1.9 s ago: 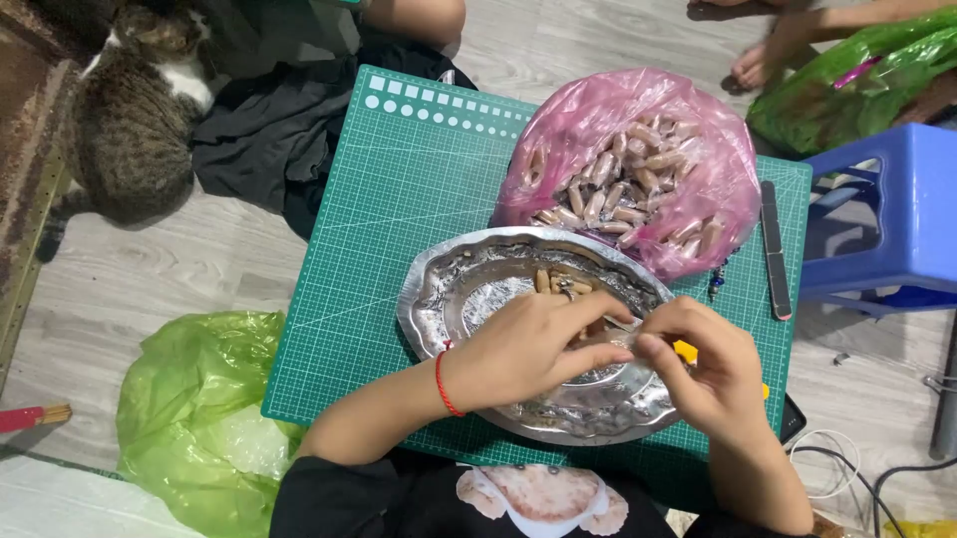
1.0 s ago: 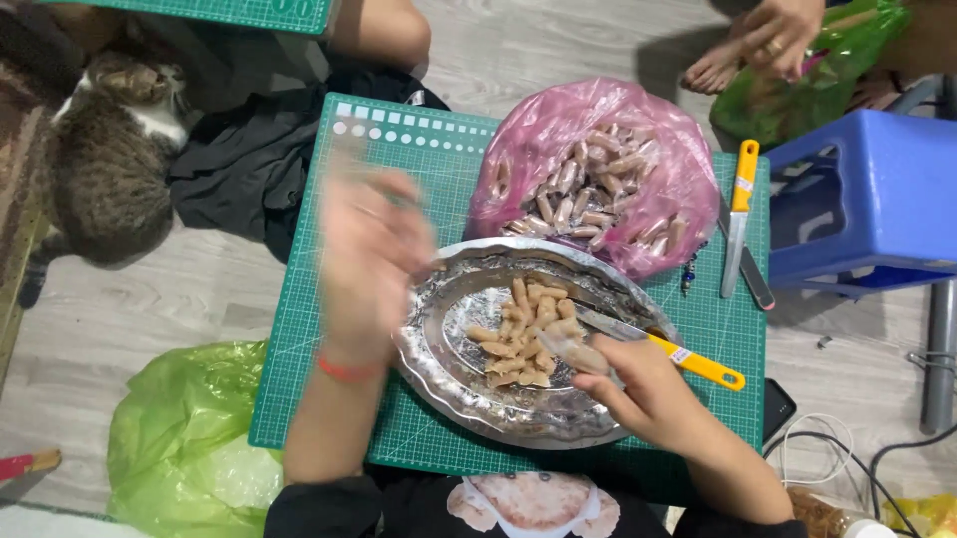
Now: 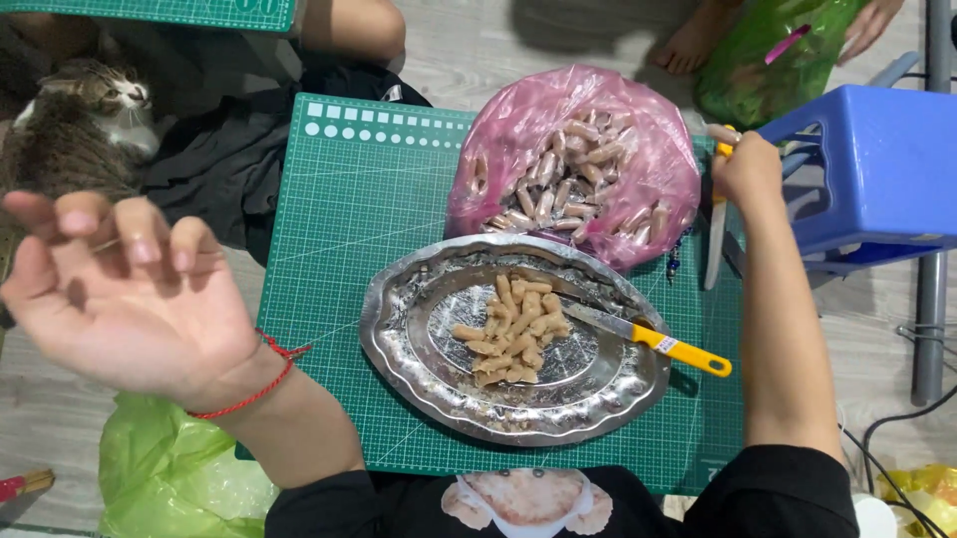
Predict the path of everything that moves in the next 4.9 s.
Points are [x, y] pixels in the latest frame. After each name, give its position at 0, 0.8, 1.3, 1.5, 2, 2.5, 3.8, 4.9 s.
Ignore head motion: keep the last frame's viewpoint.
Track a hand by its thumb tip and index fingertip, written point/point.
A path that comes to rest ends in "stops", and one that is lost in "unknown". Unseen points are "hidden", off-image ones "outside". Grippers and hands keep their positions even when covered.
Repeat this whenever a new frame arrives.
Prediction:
yellow-handled knife: [718, 209] [770, 200] [758, 245] [735, 255] [697, 244] stops
small sausage piece: [724, 136] [849, 236] [822, 317] [772, 351] [736, 361] [613, 363] [625, 355] [596, 341]
clear plastic wrapper: [715, 133] [849, 236] [822, 317] [772, 351] [736, 361] [613, 363] [628, 355] [603, 341]
black nail file: [733, 251] [733, 251] [733, 251] [733, 251] [719, 249] [708, 246] stops
left hand: [24, 251]/[6, 194] outside/[7, 294] outside/[22, 289] outside/[16, 289] outside/[41, 298] [626, 396]/[646, 355] [592, 409]/[579, 379] [579, 352]/[585, 327]
right hand: [725, 159]/[740, 157] [828, 222]/[837, 213] [805, 283]/[798, 286] [756, 310]/[759, 316] [714, 333]/[721, 341] [598, 351]/[594, 318] [665, 358]/[647, 366] [639, 358]/[637, 357]

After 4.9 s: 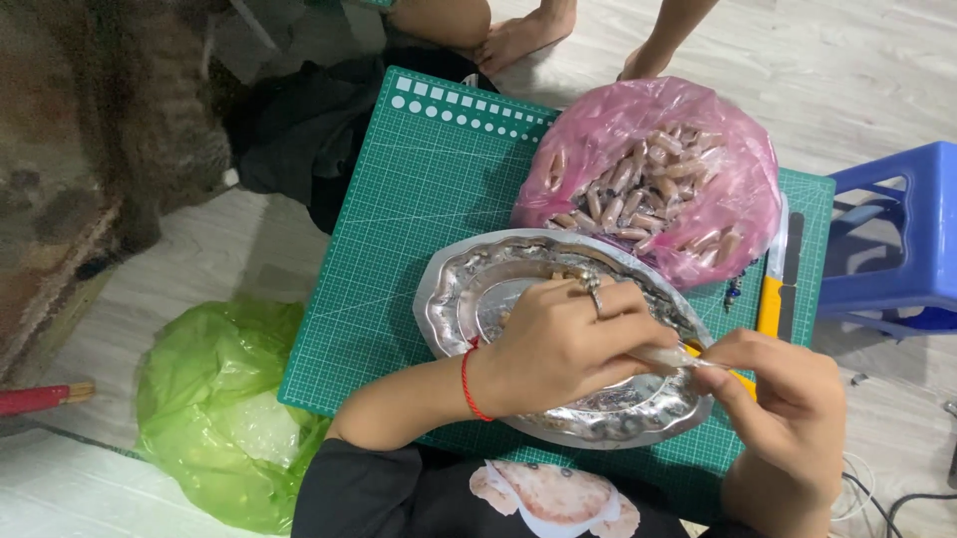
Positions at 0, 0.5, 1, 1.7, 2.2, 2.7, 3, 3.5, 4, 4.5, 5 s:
small sausage piece: [665, 356] [664, 375] [648, 356] [649, 374] [678, 377] [687, 359] [701, 350] [686, 331] [712, 331] [698, 318] [687, 310]
clear plastic wrapper: [673, 357] [673, 376] [664, 358] [668, 380] [697, 385] [710, 361] [722, 353] [707, 330] [730, 329] [712, 315] [680, 314]
left hand: [652, 363]/[665, 339] [673, 396]/[658, 357] [656, 380]/[656, 355] [653, 398]/[638, 372] [666, 405]/[671, 367] [663, 380]/[678, 341] [663, 370]/[663, 351] [672, 343]/[690, 310] [678, 355]/[686, 326] [667, 333]/[673, 319] [653, 300]/[656, 289]
right hand: [703, 381]/[702, 380] [707, 391]/[713, 387] [696, 374]/[704, 365] [694, 392]/[710, 389] [675, 424]/[699, 370] [688, 392]/[760, 325] [679, 366]/[688, 334] [682, 351]/[684, 321] [686, 351]/[697, 315] [679, 334]/[682, 300] [696, 325]/[688, 268]

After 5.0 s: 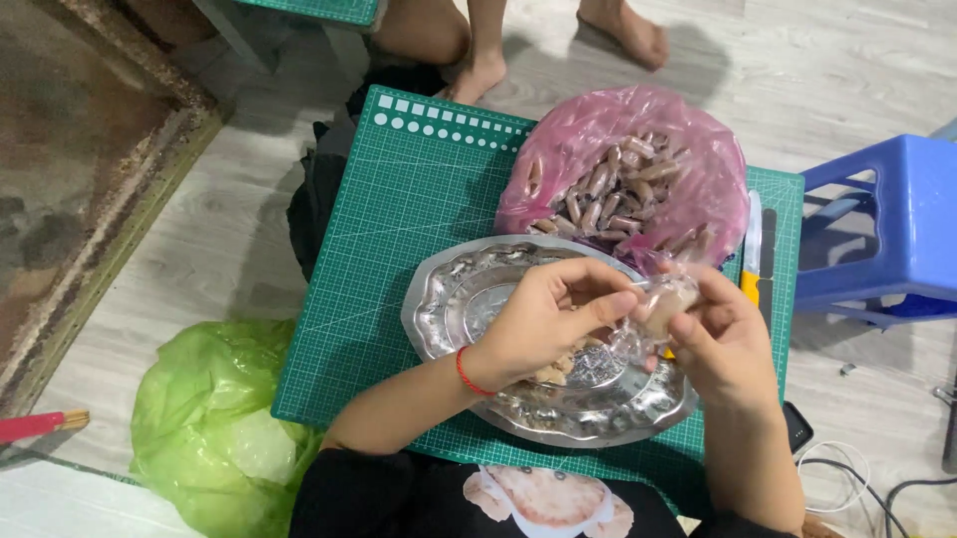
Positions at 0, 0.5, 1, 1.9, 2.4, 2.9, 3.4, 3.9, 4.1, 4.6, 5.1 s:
small sausage piece: [664, 306] [664, 280] [677, 273] [616, 318] [644, 320] [650, 321] [652, 325] [633, 324] [632, 325] [633, 323] [646, 300]
clear plastic wrapper: [658, 311] [643, 287] [631, 275] [616, 318] [644, 320] [654, 321] [670, 327] [662, 325] [658, 325] [661, 304] [659, 280]
left hand: [631, 298]/[633, 288] [611, 269]/[616, 267] [594, 258]/[595, 263] [638, 339]/[631, 294] [640, 331]/[634, 330] [648, 328]/[644, 319] [643, 316]/[627, 317] [648, 349]/[661, 308] [643, 354]/[656, 303] [635, 317]/[646, 319] [636, 306]/[646, 306]
right hand: [673, 320]/[664, 267] [669, 287]/[662, 239] [663, 282]/[660, 239] [617, 328]/[615, 298] [634, 336]/[640, 319] [668, 327]/[667, 316] [701, 315]/[683, 314] [696, 316]/[686, 314] [694, 314]/[684, 309] [689, 291]/[676, 290] [650, 299]/[656, 293]

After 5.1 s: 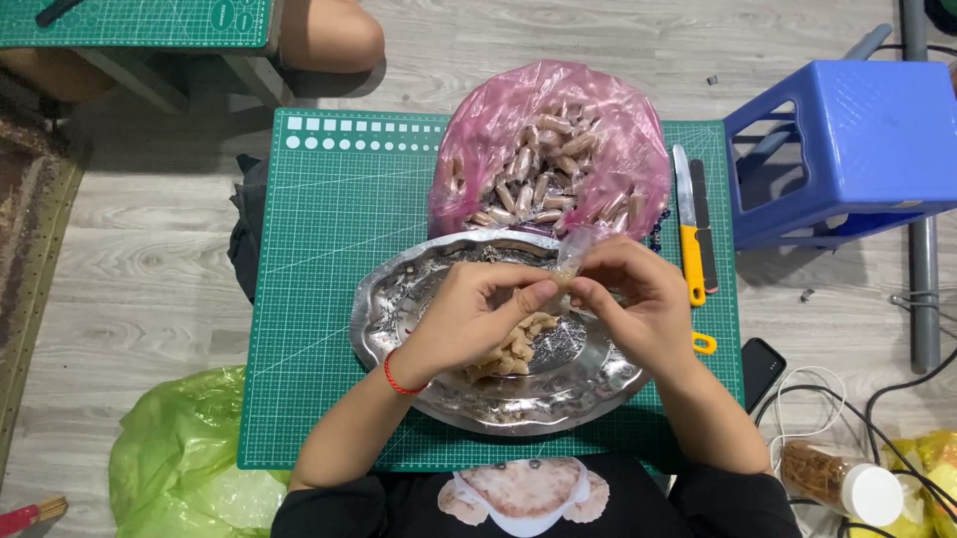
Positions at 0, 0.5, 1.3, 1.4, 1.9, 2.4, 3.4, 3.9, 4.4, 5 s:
yellow-handled knife with sticker: [700, 342] [700, 342] [700, 342] [700, 342] [700, 342] [700, 342] [645, 352] [624, 352] [590, 354] [630, 334]
small sausage piece: [562, 279] [552, 261] [566, 286] [569, 288] [539, 301] [523, 323] [494, 363] [499, 360] [505, 361] [495, 350]
clear plastic wrapper: [571, 257] [543, 242] [561, 268] [564, 267] [543, 288] [519, 314] [480, 356] [493, 357] [497, 356] [303, 419]
left hand: [549, 289]/[561, 286] [552, 289]/[546, 260] [555, 307]/[548, 291] [553, 309]/[547, 291] [527, 316]/[508, 308] [506, 335]/[503, 337] [491, 393]/[475, 379] [493, 375]/[487, 376] [493, 361]/[485, 357] [276, 459]/[262, 454]
right hand: [568, 277]/[574, 270] [559, 287]/[566, 285] [550, 316]/[553, 298] [552, 317]/[558, 291] [605, 300]/[612, 283] [677, 346]/[707, 302] [736, 350]/[727, 339] [690, 363]/[689, 349] [642, 353]/[639, 346] [707, 335]/[707, 324]

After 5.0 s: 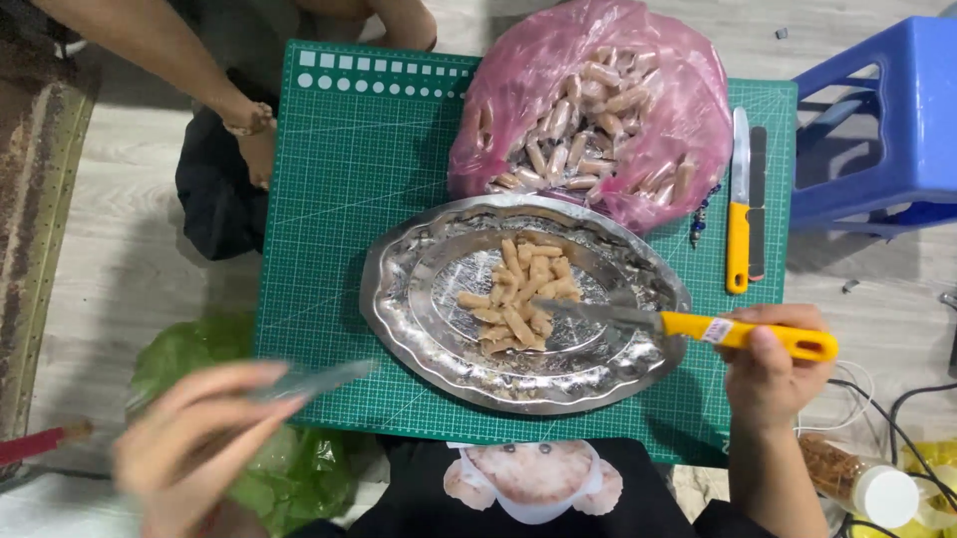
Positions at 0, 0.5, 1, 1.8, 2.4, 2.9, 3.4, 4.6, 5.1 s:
yellow-handled knife with sticker: [676, 323] [684, 301] [675, 306] [674, 290] [767, 286] stops
green plastic bag: [239, 418] [239, 418] [212, 436] [227, 413] [182, 413] [179, 373] [229, 402] [180, 387] [180, 387]
left hand: [289, 418]/[275, 413] [226, 467]/[217, 466] [138, 479]/[137, 487] [200, 429]/[176, 451] outside [260, 381]/[252, 375] [358, 501]/[352, 496] [513, 239]/[507, 178] [573, 271]/[590, 220]
right hand: [762, 331]/[764, 320] [840, 297]/[827, 288] [819, 293]/[808, 288] [783, 271]/[789, 241] unknown

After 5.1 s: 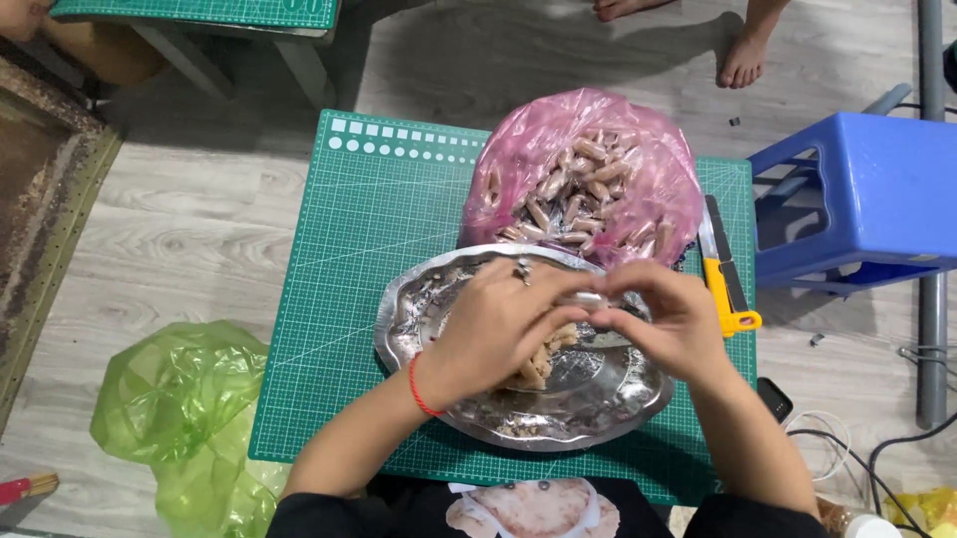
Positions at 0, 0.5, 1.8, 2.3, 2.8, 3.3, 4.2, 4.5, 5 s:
wrapped small sausage piece: [586, 300] [606, 346] [605, 346] [612, 341] [617, 342] [613, 346] [631, 320] [639, 332] [638, 344]
left hand: [584, 317]/[596, 275] [606, 324]/[625, 329] [623, 362]/[627, 332] [609, 341]/[614, 323] [605, 327]/[622, 330] [609, 326]/[614, 354] [613, 325]/[596, 334] [617, 334]/[590, 371] [608, 326]/[574, 373]
right hand: [583, 321]/[593, 288] [627, 352]/[629, 341] [649, 351]/[651, 331] [634, 353]/[636, 330] [639, 324]/[635, 296] [649, 339]/[649, 309] [645, 336]/[639, 307] [630, 347]/[633, 324] [623, 359]/[625, 331]

